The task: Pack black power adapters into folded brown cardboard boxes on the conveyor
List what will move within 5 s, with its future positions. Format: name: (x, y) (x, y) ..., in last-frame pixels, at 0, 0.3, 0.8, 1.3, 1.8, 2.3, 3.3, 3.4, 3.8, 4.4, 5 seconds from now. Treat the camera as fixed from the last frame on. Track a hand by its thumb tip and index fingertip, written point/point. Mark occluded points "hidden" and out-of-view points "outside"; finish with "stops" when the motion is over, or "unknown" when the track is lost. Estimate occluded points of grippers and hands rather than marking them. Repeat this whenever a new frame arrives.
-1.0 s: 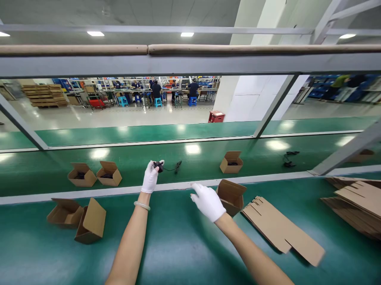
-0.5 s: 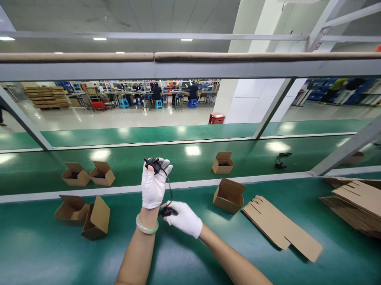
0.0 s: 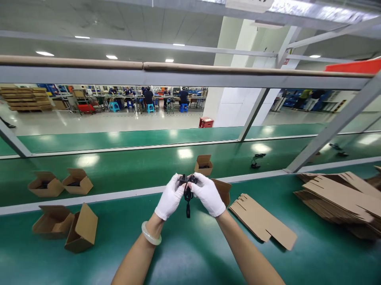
black power adapter with cord: (186, 182) (224, 178) (219, 190) (218, 193) (212, 184) (202, 180) (171, 168) stops
brown cardboard box: (221, 192) (221, 192) (224, 198) (227, 199) (211, 183) (195, 164) (171, 167) stops
brown cardboard box: (263, 221) (263, 221) (263, 221) (263, 221) (256, 221) (249, 210) (196, 210) (199, 210) (206, 206) (208, 209) (208, 213)
left hand: (186, 181)/(185, 176) (204, 191)/(200, 179) (209, 197)/(214, 186) (214, 200)/(215, 190) (200, 182)/(202, 176) (198, 173)/(192, 168) (191, 175)/(196, 178) (206, 191)/(201, 173) (208, 199)/(202, 190) (211, 210)/(207, 196) (207, 196)/(202, 188)
right hand: (187, 181)/(188, 178) (219, 176)/(220, 177) (216, 194)/(213, 193) (217, 201)/(214, 200) (248, 196)/(250, 198) (244, 185)/(245, 187) (198, 192)/(201, 197) (203, 189)/(206, 198) (223, 183)/(219, 176) (216, 199)/(204, 185) (211, 187)/(203, 189)

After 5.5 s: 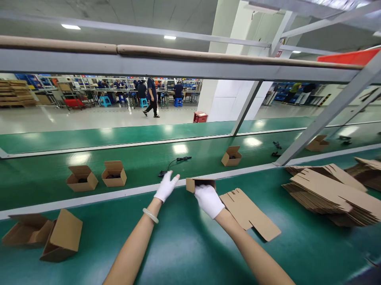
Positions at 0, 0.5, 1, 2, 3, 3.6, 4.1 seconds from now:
black power adapter with cord: (163, 173) (152, 171) (158, 173) (153, 156) (200, 183) (202, 189) hidden
brown cardboard box: (200, 188) (212, 189) (212, 189) (212, 189) (212, 189) (210, 189) (209, 190)
left hand: (178, 175)/(174, 172) (158, 172)/(155, 172) (161, 176)/(159, 170) (154, 149)/(164, 155) unknown
right hand: (196, 191)/(191, 191) (196, 187)/(196, 188) (163, 193)/(162, 187) (159, 201)/(166, 179) (207, 180)/(207, 181) (209, 192)/(206, 190) (209, 190)/(207, 191)

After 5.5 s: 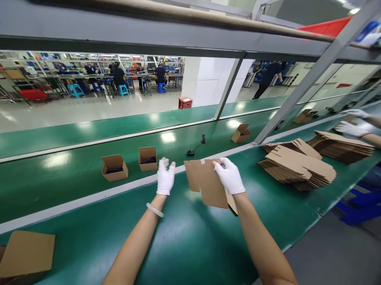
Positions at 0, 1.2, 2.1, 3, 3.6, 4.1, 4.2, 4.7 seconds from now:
black power adapter with cord: (190, 153) (190, 153) (190, 153) (190, 153) (126, 166) (118, 160) (115, 162) (161, 182)
brown cardboard box: (208, 181) (148, 216) (158, 214) (170, 176) (183, 177) stops
left hand: (169, 162)/(165, 158) (164, 177)/(161, 163) (172, 194)/(167, 184) (155, 165)/(157, 165) (130, 166)/(129, 162) (115, 159)/(120, 153) (116, 162)/(121, 156) (160, 174)/(164, 170)
right hand: (214, 162)/(218, 168) (166, 186)/(167, 187) (173, 179)/(164, 175) (172, 183)/(167, 183) (164, 181)/(163, 179) (131, 211)/(131, 207) (137, 203)/(138, 202) (167, 176)/(164, 168)

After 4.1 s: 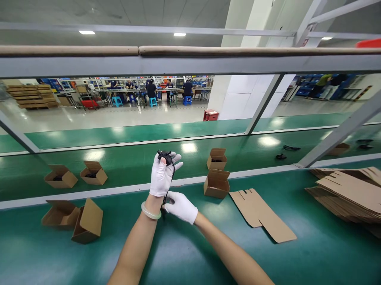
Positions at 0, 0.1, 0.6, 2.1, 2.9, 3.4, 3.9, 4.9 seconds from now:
black power adapter with cord: (165, 157) (164, 159) (210, 189) hidden hidden (105, 173) stops
brown cardboard box: (217, 184) (217, 184) (217, 184) (228, 184) (204, 158) (106, 172) stops
brown cardboard box: (262, 215) (262, 215) (262, 215) (262, 215) (256, 209) (244, 215) (235, 210) (209, 214)
left hand: (163, 156)/(165, 152) (164, 158)/(165, 155) (196, 176)/(197, 173) (211, 185)/(214, 178) (190, 159)/(186, 156) (220, 192)/(215, 188) (213, 184)/(212, 186) (196, 179)/(199, 175)
right hand: (164, 205)/(164, 202) (171, 198)/(171, 198) (201, 179)/(198, 172) (216, 186)/(215, 189) (250, 190)/(252, 193) (244, 192)/(245, 194) (234, 192)/(230, 184) (204, 193)/(208, 188)

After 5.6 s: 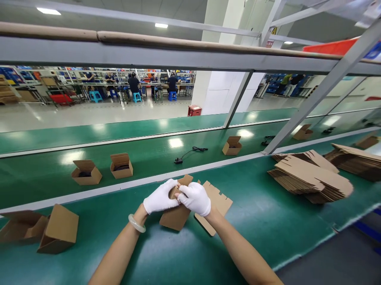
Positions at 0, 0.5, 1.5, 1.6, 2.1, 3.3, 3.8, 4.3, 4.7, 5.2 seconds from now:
black power adapter with cord: (178, 161) (178, 161) (178, 161) (178, 161) (134, 167) (124, 181) (174, 170) hidden hidden hidden
brown cardboard box: (178, 205) (175, 203) (150, 177) (156, 177) (182, 181) (176, 183) (176, 183) (190, 183) stops
left hand: (181, 199)/(182, 187) (181, 198)/(177, 191) (145, 165)/(149, 167) (150, 166)/(155, 169) (144, 171)/(139, 165) (150, 171)/(151, 166) (174, 176)/(172, 165) (181, 185)/(184, 175) (182, 185)/(184, 178) (181, 181)/(182, 177)

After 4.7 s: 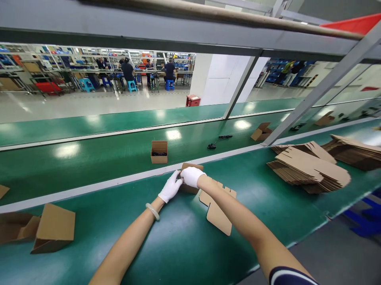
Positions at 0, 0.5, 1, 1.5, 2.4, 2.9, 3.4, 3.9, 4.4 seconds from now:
black power adapter with cord: hidden hidden hidden (161, 152) (140, 160) stops
brown cardboard box: (190, 179) (189, 178) (188, 176) (161, 150) (140, 158) stops
brown cardboard box: (218, 206) (218, 206) (218, 206) (217, 204) (195, 202) (177, 207) (177, 203) (174, 208) (163, 183)
left hand: (182, 179)/(184, 171) (181, 175)/(182, 170) (178, 177)/(180, 170) (155, 150)/(152, 147) (184, 173)/(186, 178) (172, 174)/(175, 180) (180, 198)/(176, 189) (179, 204)/(178, 185) (157, 170)/(157, 169)
right hand: (184, 179)/(183, 180) (188, 183)/(184, 184) (180, 180)/(180, 180) (229, 193)/(236, 198) (205, 185)/(206, 176) (180, 188)/(182, 190) (194, 177)/(189, 172) (183, 188)/(175, 181) (179, 180)/(173, 183)

